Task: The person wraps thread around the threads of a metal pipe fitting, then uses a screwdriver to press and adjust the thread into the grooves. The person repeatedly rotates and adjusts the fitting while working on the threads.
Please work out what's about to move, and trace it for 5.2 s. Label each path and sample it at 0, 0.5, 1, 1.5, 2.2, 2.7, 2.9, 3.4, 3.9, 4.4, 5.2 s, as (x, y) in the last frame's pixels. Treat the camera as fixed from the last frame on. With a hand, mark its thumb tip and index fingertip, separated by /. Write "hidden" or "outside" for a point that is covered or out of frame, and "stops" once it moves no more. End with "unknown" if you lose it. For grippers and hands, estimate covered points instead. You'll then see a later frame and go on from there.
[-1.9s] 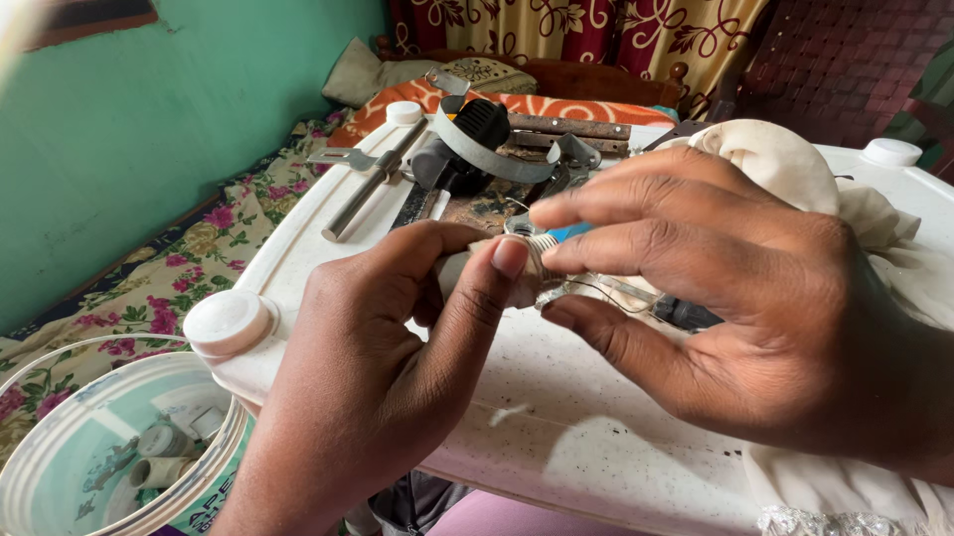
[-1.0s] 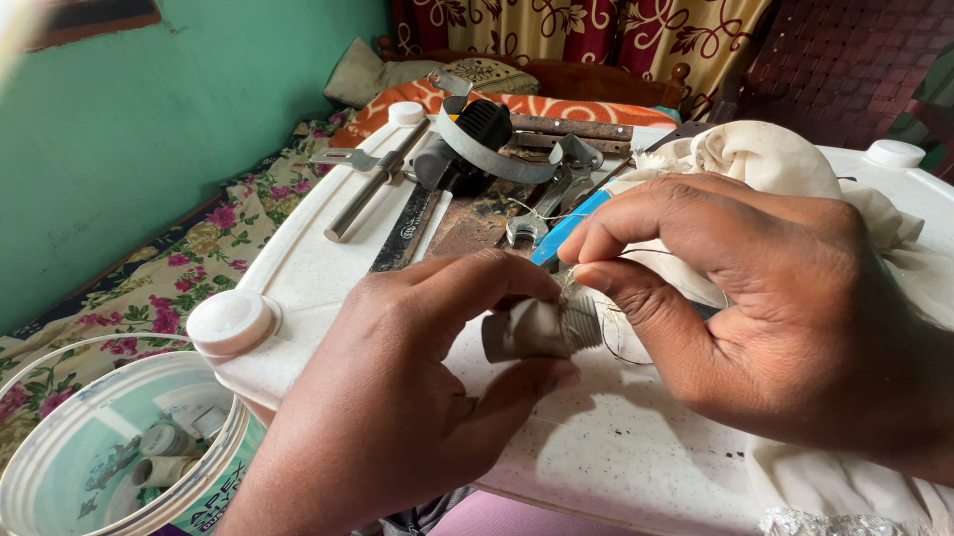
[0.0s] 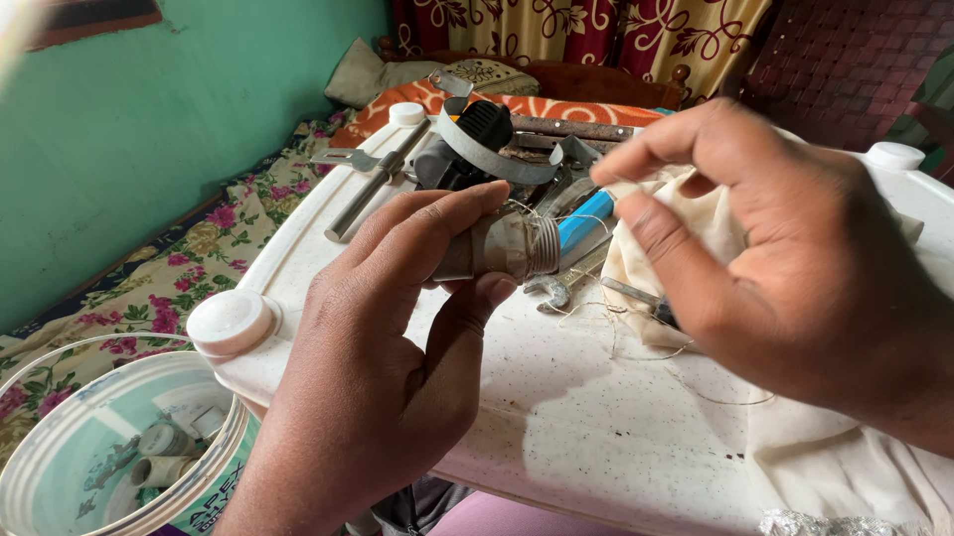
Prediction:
beige threaded pipe fitting: (499, 247) (516, 268) (514, 264) (503, 248) (528, 283) (520, 276) (510, 265) (512, 261) (501, 252) (504, 251) (530, 287)
long tangled white thread: (611, 290) (594, 271) (608, 280) (585, 284) (602, 307) (618, 284) (633, 319) (632, 288) (603, 278) (607, 267) (649, 315)
left hand: (496, 287)/(505, 191) (500, 314)/(529, 215) (525, 295)/(523, 232) (501, 256)/(496, 229) (514, 265)/(518, 271) (515, 317)/(532, 226) (500, 314)/(523, 221) (521, 293)/(507, 226) (509, 280)/(496, 226) (496, 256)/(499, 237) (515, 250)/(510, 258)
right hand: (623, 214)/(622, 172) (573, 326)/(554, 250) (583, 322)/(581, 280) (604, 311)/(616, 274) (576, 357)/(553, 245) (573, 325)/(563, 236) (584, 286)/(590, 248) (593, 291)/(597, 257) (629, 288)/(636, 238) (653, 291)/(624, 200) (577, 333)/(579, 297)

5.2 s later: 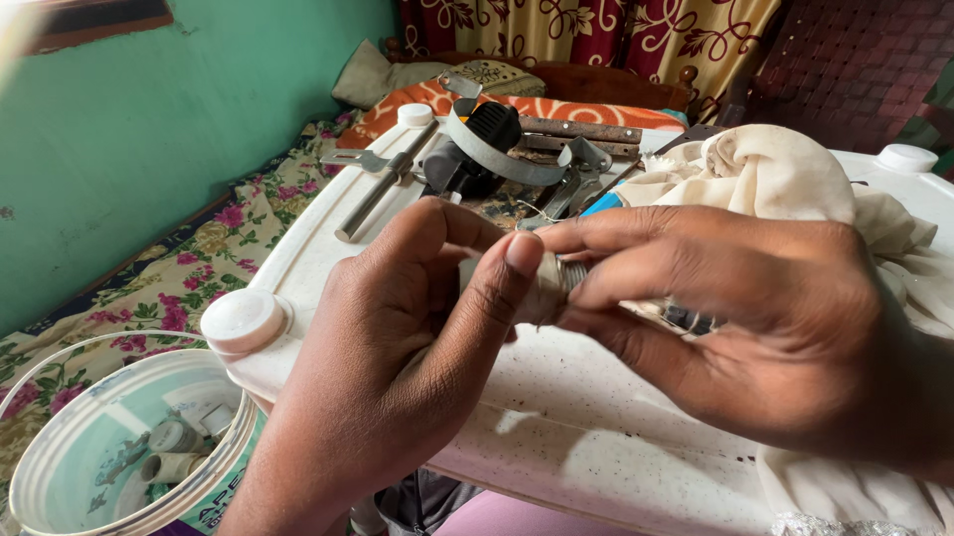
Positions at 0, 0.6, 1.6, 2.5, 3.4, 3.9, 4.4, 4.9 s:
beige threaded pipe fitting: (537, 289) (497, 232) (531, 276) (531, 288) (529, 271) (498, 238) (492, 226) (530, 275)
long tangled white thread: (656, 317) (602, 281) (630, 336) (659, 316) (651, 287) (600, 276) (613, 278) (648, 316)
left hand: (522, 251)/(517, 260) (497, 249)/(500, 214) (550, 299)/(531, 257) (518, 259)/(510, 274) (517, 311)/(549, 223) (511, 264)/(497, 211) (470, 229)/(485, 232) (512, 255)/(515, 284)
right hand: (584, 335)/(586, 299) (641, 319)/(652, 303) (604, 283)/(596, 248) (586, 329)/(598, 283) (608, 300)/(595, 237) (627, 317)/(637, 269) (652, 298)/(653, 259) (590, 367)/(597, 246)

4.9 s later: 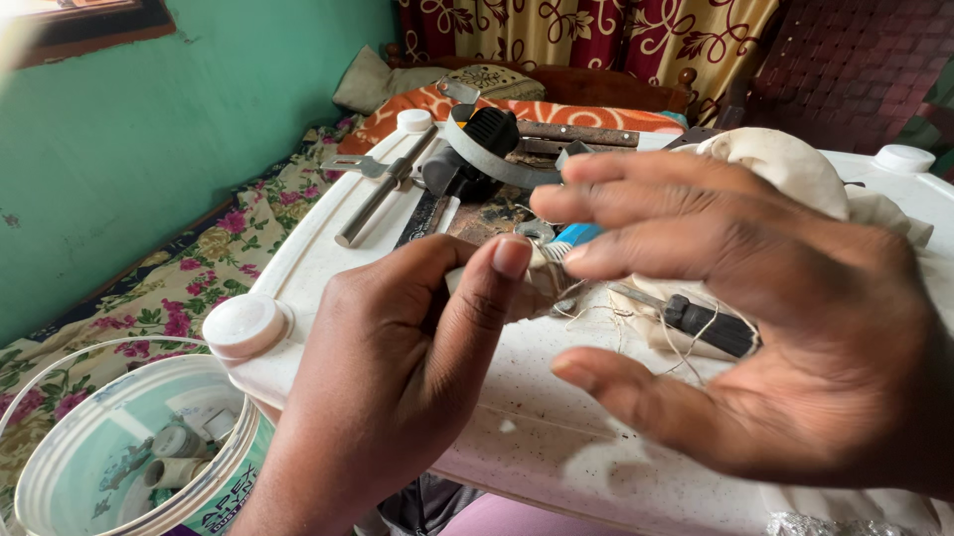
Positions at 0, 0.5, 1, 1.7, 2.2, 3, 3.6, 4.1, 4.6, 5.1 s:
beige threaded pipe fitting: (528, 280) (537, 296) (530, 272) (479, 223) (520, 260) (532, 280) (516, 265) (503, 261) (513, 276) (526, 295)
long tangled white thread: (641, 320) (676, 310) (621, 325) (604, 292) (612, 315) (635, 368) (624, 356) (619, 358) (607, 330) (623, 377)
left hand: (509, 261)/(513, 288) (510, 252)/(531, 302) (533, 313)/(524, 238) (463, 242)/(463, 235) (490, 240)/(443, 318) (544, 332)/(533, 245) (529, 286)/(500, 247) (484, 239)/(481, 282) (493, 238)/(474, 303) (522, 259)/(474, 329)
right hand: (586, 370)/(590, 252) (594, 339)/(588, 291) (614, 270)/(611, 248) (610, 296)/(642, 265) (602, 343)/(605, 214) (604, 289)/(601, 263) (601, 315)/(609, 279) (621, 327)/(634, 314) (638, 340)/(615, 264) (583, 335)/(579, 274)

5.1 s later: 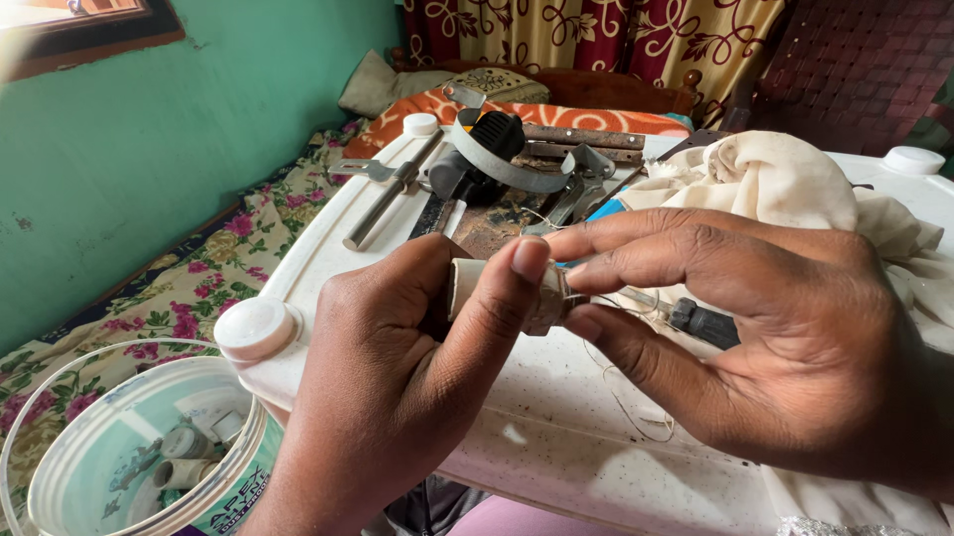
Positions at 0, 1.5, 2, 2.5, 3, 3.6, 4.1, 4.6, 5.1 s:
beige threaded pipe fitting: (529, 298) (523, 270) (486, 245) (501, 256) (513, 270) (535, 279) (478, 234) (487, 244) (486, 254)
long tangled white thread: (626, 380) (626, 360) (608, 338) (631, 328) (650, 364) (629, 364) (627, 361) (636, 362) (638, 364)
left hand: (525, 262)/(477, 332) (547, 314)/(519, 238) (500, 272)/(491, 229) (487, 247)/(492, 278) (525, 279)/(524, 284) (556, 323)/(535, 235) (480, 248)/(478, 242) (447, 233)/(485, 283) (444, 238)/(483, 293)
right hand: (585, 338)/(581, 277) (593, 309)/(614, 269) (610, 333)/(621, 294) (607, 382)/(624, 275) (587, 334)/(576, 265) (600, 300)/(620, 271) (641, 322)/(640, 317) (603, 288)/(623, 249) (610, 278)/(639, 254)

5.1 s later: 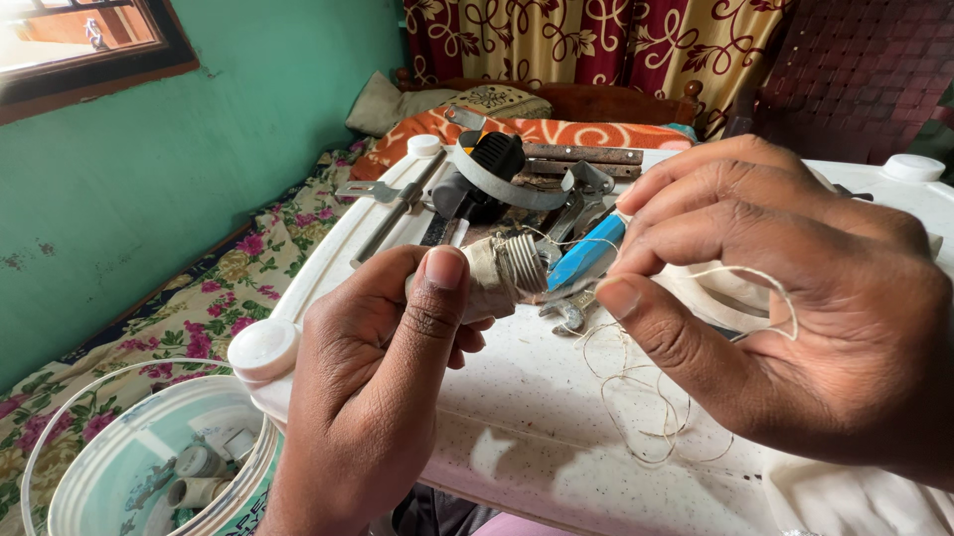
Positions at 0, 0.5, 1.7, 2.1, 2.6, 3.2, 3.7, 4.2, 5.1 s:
beige threaded pipe fitting: (486, 275) (507, 289) (527, 335) stops
long tangled white thread: (638, 380) (647, 389) (653, 388) (647, 381) (626, 366) (598, 231) (619, 186) (524, 154) (319, 202)
left hand: (444, 261)/(485, 312) (523, 308)/(501, 271) (541, 375)/(510, 323) (542, 379)/(508, 323) (544, 365)/(508, 300) (585, 358)/(520, 253) (604, 215)/(587, 222) (517, 129)/(500, 131) (296, 198)/(299, 191)
right hand: (607, 295)/(634, 272) (615, 268)/(627, 248) (618, 333)/(594, 293) (626, 309)/(610, 285) (620, 302)/(606, 277) (652, 203)/(650, 172) (656, 207)/(649, 171) (645, 236)/(631, 197) unknown

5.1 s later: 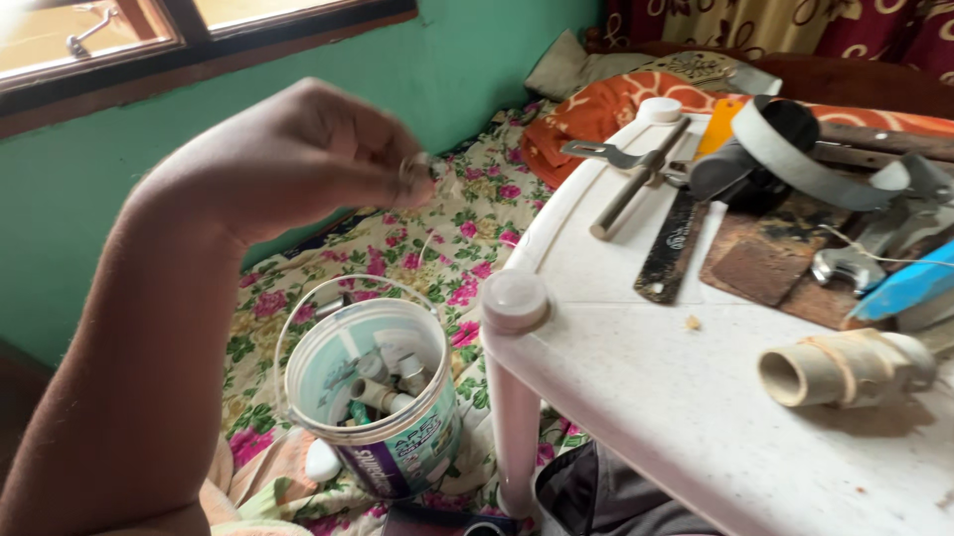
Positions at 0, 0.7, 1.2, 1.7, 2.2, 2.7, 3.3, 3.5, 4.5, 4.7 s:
long tangled white thread: (438, 201) (242, 428) hidden hidden hidden hidden hidden hidden hidden hidden
short white thread piece: (865, 253) (865, 253) (865, 253) (684, 277) (671, 234) (285, 383) hidden hidden hidden hidden
frayed white thread strand: (732, 431) (732, 431) (732, 431) (732, 431) (732, 431) (732, 431) (732, 431) (675, 385) (392, 153) (332, 264)
left hand: (422, 195)/(419, 188) (233, 399)/(229, 394) (516, 228)/(508, 207) (662, 268)/(673, 279) (646, 234)/(646, 239) (262, 385)/(257, 386) (542, 395)/(557, 378) (514, 417)/(518, 418) (324, 210)/(337, 188) (312, 264)/(322, 250)

